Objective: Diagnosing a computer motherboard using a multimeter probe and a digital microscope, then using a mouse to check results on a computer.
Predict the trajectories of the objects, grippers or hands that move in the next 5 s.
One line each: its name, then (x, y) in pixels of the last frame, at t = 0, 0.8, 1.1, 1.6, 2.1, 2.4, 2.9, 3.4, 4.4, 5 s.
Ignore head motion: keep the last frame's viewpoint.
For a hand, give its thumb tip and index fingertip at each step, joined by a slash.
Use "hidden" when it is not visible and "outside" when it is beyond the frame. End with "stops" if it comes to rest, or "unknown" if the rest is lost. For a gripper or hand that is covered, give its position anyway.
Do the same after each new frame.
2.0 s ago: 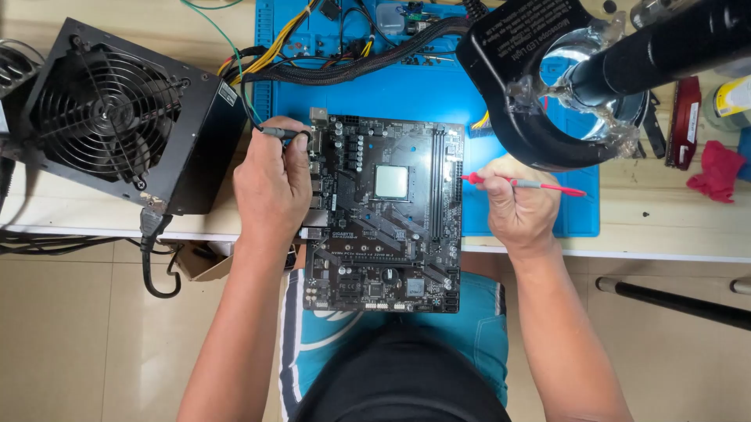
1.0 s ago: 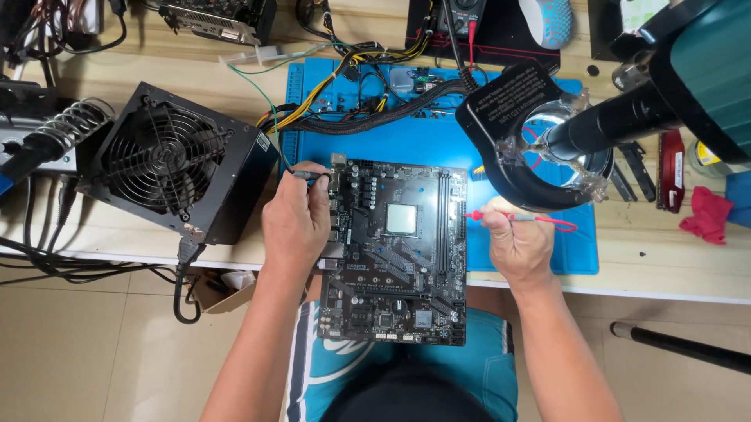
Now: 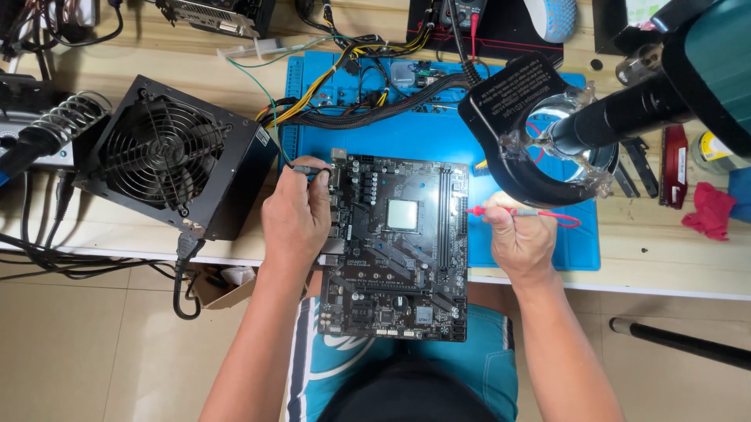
red multimeter probe: (507, 211) hidden hidden hidden hidden hidden hidden hidden hidden (547, 159)
right hand: (491, 209)/(485, 214) (493, 152)/(494, 161) (474, 132)/(485, 125) (498, 144)/(508, 137) (506, 145)/(515, 138) (508, 148)/(515, 140) (511, 149)/(517, 142) (515, 147)/(519, 140) (524, 145)/(523, 137) (523, 133)/(520, 126)

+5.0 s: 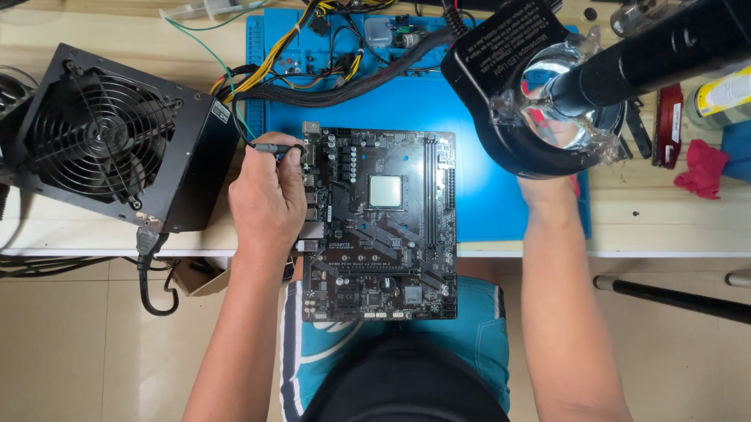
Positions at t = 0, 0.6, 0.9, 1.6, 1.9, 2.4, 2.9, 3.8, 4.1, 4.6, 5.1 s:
red multimeter probe: (542, 123) (534, 117) (540, 133) (555, 173) (562, 191) (523, 188) (502, 194) (495, 198) stops
right hand: (515, 95)/(512, 86) (500, 91)/(494, 82) (509, 99)/(502, 91) (512, 111)/(503, 102) (535, 161)/(527, 151) (507, 192)/(491, 186) (482, 196)/(479, 192) (471, 198)/(474, 195) (468, 202)/(470, 198) stops

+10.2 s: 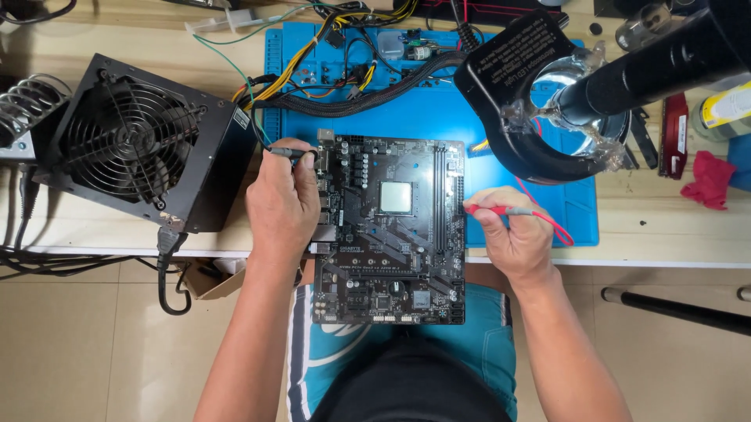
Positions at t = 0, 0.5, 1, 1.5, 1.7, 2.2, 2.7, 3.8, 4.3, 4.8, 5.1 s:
red multimeter probe: (500, 210) (500, 209) (499, 207) (508, 207) (508, 207) (502, 206) (500, 206) (499, 205) (500, 205) (499, 202) (533, 196)
right hand: (471, 211)/(475, 206) (472, 211)/(475, 206) (471, 208)/(474, 204) (487, 205)/(486, 200) (485, 206)/(484, 200) (472, 205)/(476, 198) (472, 204)/(475, 200) (471, 204)/(474, 199) (472, 204)/(475, 200) (473, 201)/(476, 197) (525, 194)/(504, 200)

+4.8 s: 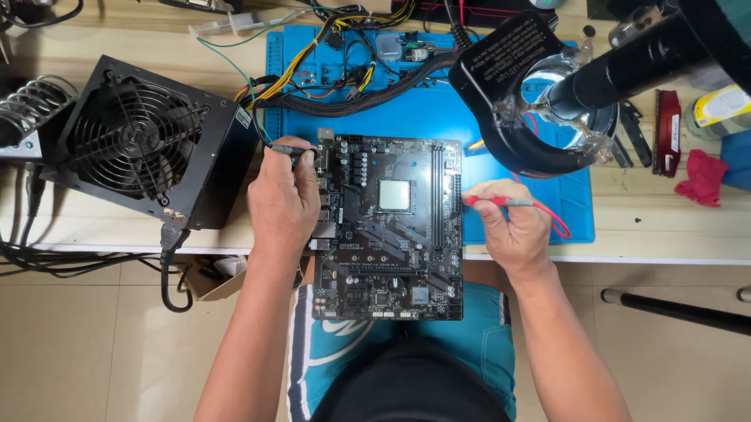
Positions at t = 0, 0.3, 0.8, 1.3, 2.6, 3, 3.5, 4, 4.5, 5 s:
red multimeter probe: (499, 200) (532, 194) (537, 162) (513, 154) hidden hidden hidden hidden hidden hidden
black sleeved power cable with 24-pin connector: (400, 88) (400, 88) (400, 88) (400, 88) (420, 136) (420, 142) (418, 136) (422, 118) (416, 129) (415, 133)
right hand: (474, 200)/(476, 196) (525, 193)/(504, 199) (519, 169)/(520, 142) (498, 161)/(493, 145) (568, 162)/(554, 169) (579, 173)/(557, 175) (573, 176)/(543, 163) (551, 132)/(554, 136) (563, 163)/(559, 160) (574, 171)/(562, 165)

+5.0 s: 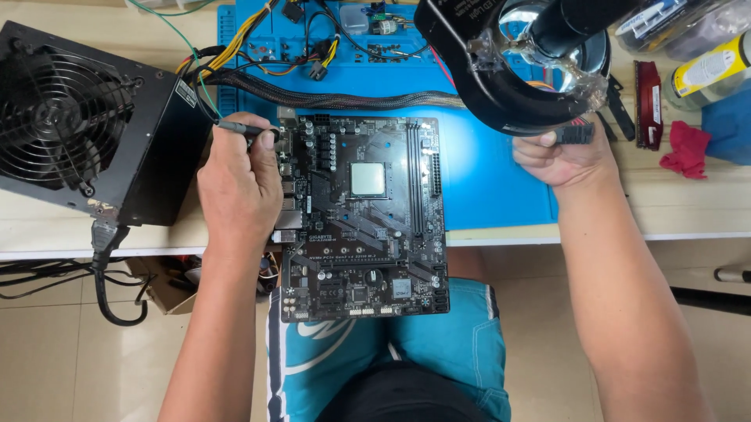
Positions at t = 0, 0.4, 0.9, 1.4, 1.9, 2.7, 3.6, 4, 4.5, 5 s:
red multimeter probe: hidden hidden hidden (485, 172) (470, 146) (471, 151) (475, 146) (473, 144) (482, 146) (475, 146)
black sleeved power cable with 24-pin connector: (393, 102) (394, 100) (397, 82) (386, 86) stops
right hand: (562, 136)/(550, 131) (555, 126)/(541, 129) (569, 108)/(561, 97) (493, 134)/(473, 154) (486, 132)/(472, 143) (454, 145)/(449, 157) (465, 137)/(455, 156) (466, 134)/(454, 154) (473, 137)/(459, 149) (461, 139)/(453, 151)

